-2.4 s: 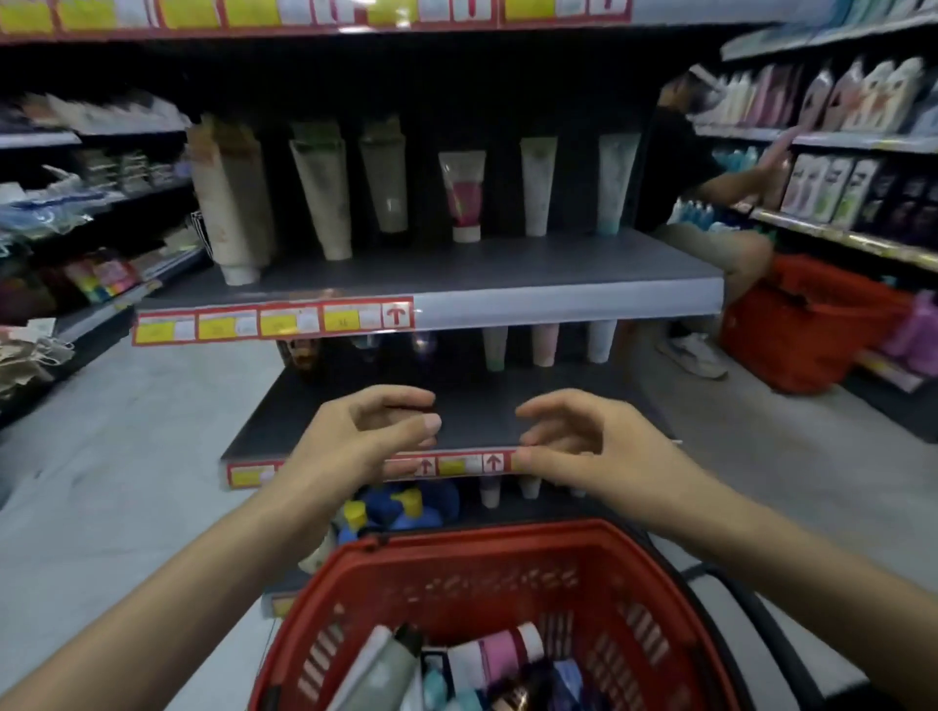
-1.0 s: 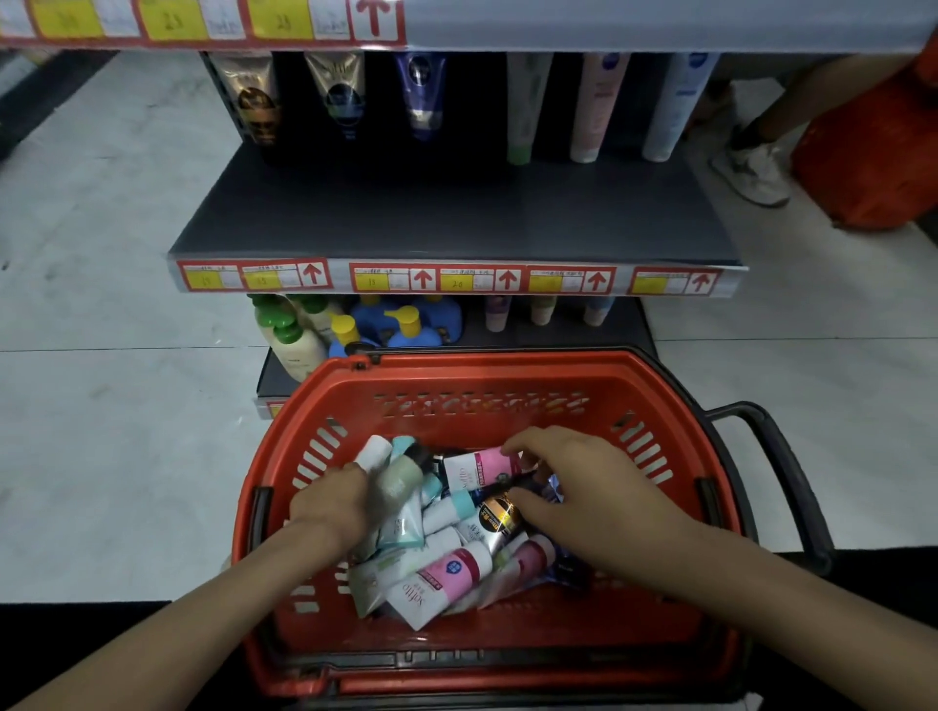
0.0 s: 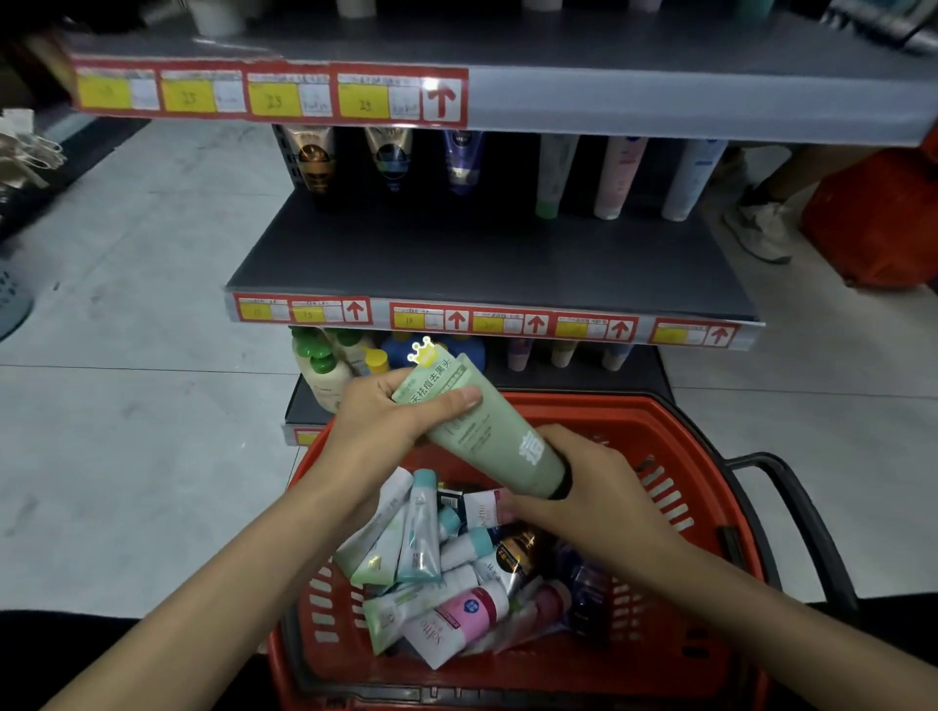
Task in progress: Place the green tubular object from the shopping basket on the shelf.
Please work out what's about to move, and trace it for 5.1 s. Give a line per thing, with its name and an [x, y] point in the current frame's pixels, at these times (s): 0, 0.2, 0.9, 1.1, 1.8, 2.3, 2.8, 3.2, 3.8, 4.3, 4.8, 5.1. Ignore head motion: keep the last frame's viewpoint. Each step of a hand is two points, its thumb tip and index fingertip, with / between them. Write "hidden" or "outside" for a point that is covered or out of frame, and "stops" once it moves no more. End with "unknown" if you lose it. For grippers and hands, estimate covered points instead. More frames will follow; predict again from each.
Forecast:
green tube with black cap and crown tag: [485, 425] [494, 409] [548, 378] [536, 351] outside outside outside outside outside stops
left hand: [473, 394]/[466, 385] [455, 350]/[469, 359] [522, 397]/[514, 375] [541, 417]/[520, 375] [459, 25]/outside outside outside outside outside [585, 78]/[625, 29] [500, 372]/[509, 354] [480, 437]/[489, 420]
right hand: [499, 498]/[512, 439] [497, 491]/[516, 428] [536, 424]/[525, 389] [526, 427]/[551, 373] [536, 103]/outside outside outside outside outside [650, 146]/[667, 65] [583, 431]/[583, 388] [557, 482]/[559, 450]

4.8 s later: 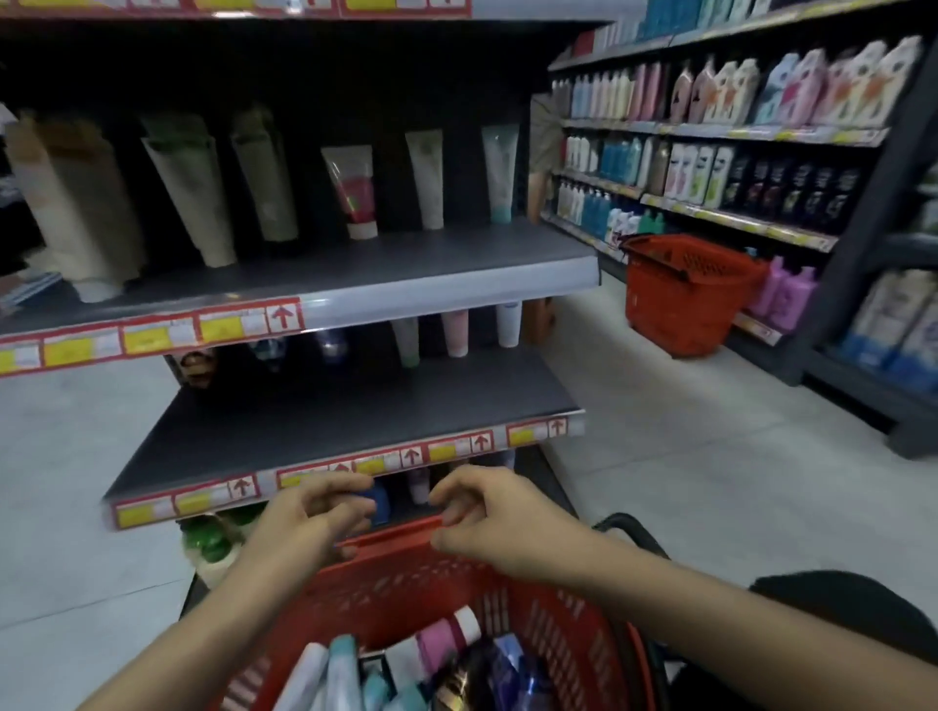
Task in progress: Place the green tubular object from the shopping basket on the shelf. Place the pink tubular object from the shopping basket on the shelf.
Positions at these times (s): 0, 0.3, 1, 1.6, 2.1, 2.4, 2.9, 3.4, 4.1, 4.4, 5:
pink and white Softto tube with green drop: [432, 645] [432, 645] [432, 645] [432, 645] [432, 645] [432, 645] [442, 637] [436, 606] [422, 547] [417, 527] [417, 494]
left hand: [366, 507]/[371, 490] [369, 574]/[375, 555] [365, 618]/[379, 601] outside outside/[301, 676] [392, 683]/[386, 638] [411, 664]/[401, 652] [413, 589]/[409, 591] [393, 507]/[402, 512] [383, 485]/[402, 497] [399, 507]/[404, 480]
right hand: [433, 537]/[431, 502] [437, 594]/[437, 564] [456, 679]/[453, 648] [472, 703]/[466, 670] [501, 681]/[495, 660] [505, 669]/[501, 655] [518, 665]/[510, 650] [493, 652]/[481, 626] [437, 595]/[451, 534] [433, 569]/[445, 515] [430, 522]/[415, 496]

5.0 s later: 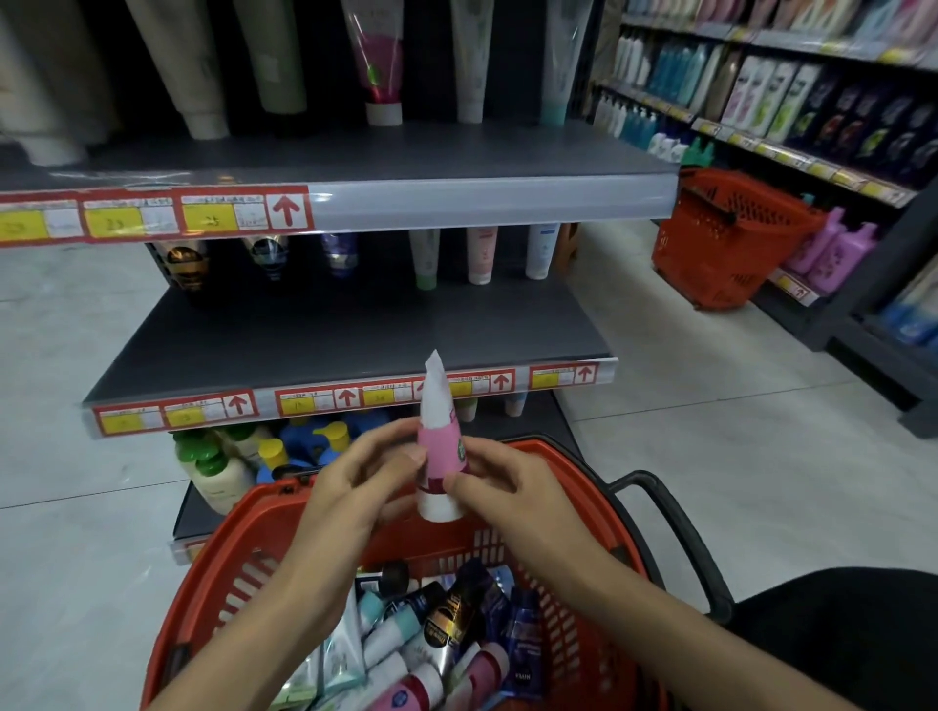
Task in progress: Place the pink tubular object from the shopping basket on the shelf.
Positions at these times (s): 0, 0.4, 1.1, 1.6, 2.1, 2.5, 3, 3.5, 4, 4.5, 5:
pink and white Softto tube with green drop: [440, 440] [451, 437] [419, 408] [431, 352] [371, 33] [385, 48] [379, 61] [383, 93] stops
pink and white Softto tube with green drop: [479, 677] [479, 677] [479, 677] [479, 677] [479, 677] [479, 677] [479, 677] [479, 677] [479, 677] [479, 677] [464, 703]
left hand: [417, 451]/[423, 422] [460, 477]/[427, 437] [378, 412]/[430, 405] [394, 367]/[434, 363] [343, 53]/[343, 63] [369, 77]/[374, 65] [370, 87]/[367, 87] [366, 58]/[367, 42] [395, 432]/[412, 414] [387, 613]/[400, 613] [373, 583]/[386, 583]
right hand: [451, 472]/[435, 440] [456, 520]/[423, 464] [428, 463]/[420, 420] [424, 417]/[432, 355] [361, 117]/[401, 59] [361, 80]/[398, 58] [373, 90]/[398, 85] [402, 96]/[427, 52] [473, 493]/[476, 451] [481, 646]/[468, 628] [480, 671]/[464, 670]

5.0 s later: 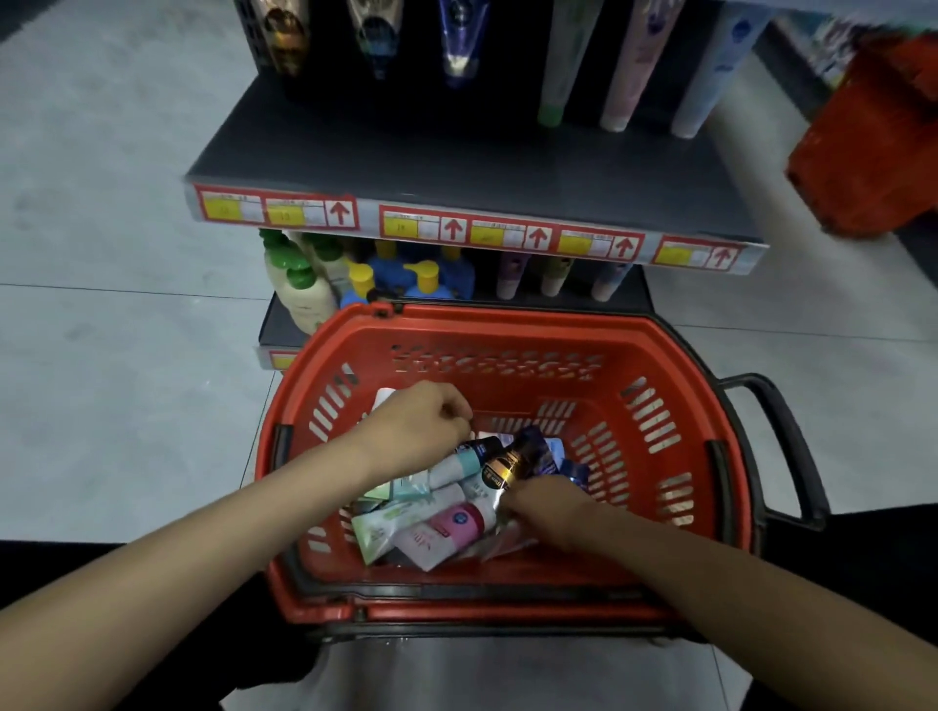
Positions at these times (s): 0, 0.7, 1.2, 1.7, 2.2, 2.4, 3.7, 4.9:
pink and white Softto tube with green drop: [509, 537] [574, 341] [562, 298] [575, 301] [550, 274] [555, 249] outside outside
left hand: [463, 415]/[474, 418] [493, 328]/[518, 337] [524, 301]/[560, 316] [579, 335]/[550, 280] [542, 263]/[561, 264] [533, 236]/[600, 242] outside outside
right hand: [528, 516]/[511, 512] [606, 330]/[589, 302] [609, 289]/[580, 276] [605, 324]/[589, 288] [615, 285]/[608, 254] [607, 266]/[598, 239] outside outside

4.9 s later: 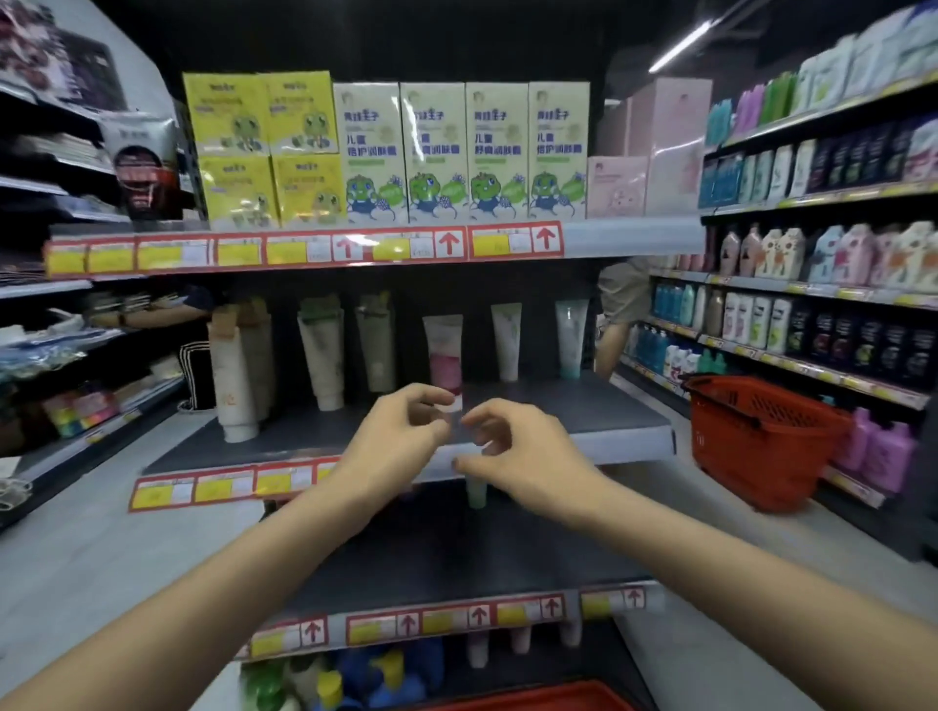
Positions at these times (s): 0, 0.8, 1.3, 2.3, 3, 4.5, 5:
pink and white Softto tube with blue drop: outside outside outside [494, 677] outside [479, 636] [457, 457]
left hand: [441, 424]/[456, 400] outside outside [426, 685]/[446, 677] outside [464, 666]/[465, 626] [444, 477]/[452, 442]
right hand: [452, 460]/[460, 422] outside outside outside/[489, 705] outside [490, 707]/[476, 639] [446, 522]/[463, 454]

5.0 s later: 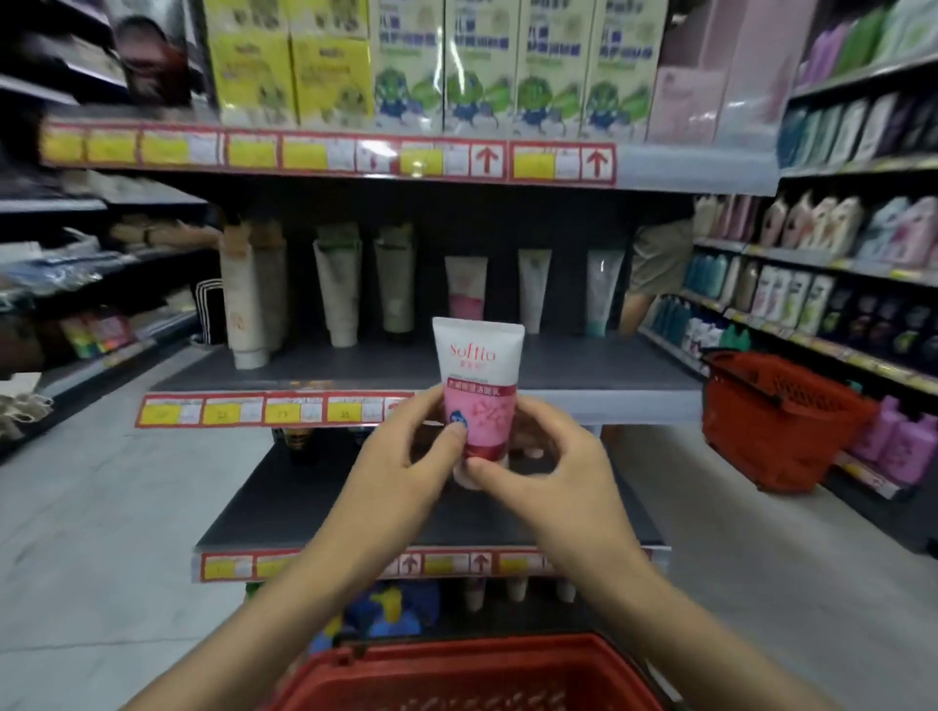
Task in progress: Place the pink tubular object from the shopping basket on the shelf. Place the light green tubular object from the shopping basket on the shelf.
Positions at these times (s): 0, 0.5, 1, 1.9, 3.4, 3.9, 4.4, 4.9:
pink and white Softto tube with blue drop: [478, 397] [465, 302] [460, 321] [466, 339] [466, 339] [466, 339] hidden hidden
white tube with light green end: hidden hidden hidden hidden outside outside [500, 644] [501, 639]
left hand: [463, 416]/[473, 381] [468, 317]/[454, 306] [479, 341]/[442, 330] [437, 563]/[443, 558] outside [406, 706]/[417, 708] [469, 659]/[501, 694] [494, 707]/[469, 643]
right hand: [462, 463]/[485, 394] [469, 341]/[475, 313] [477, 355]/[474, 346] [507, 618]/[489, 576] outside [457, 687]/outside [535, 594]/[525, 607] [547, 642]/[525, 623]

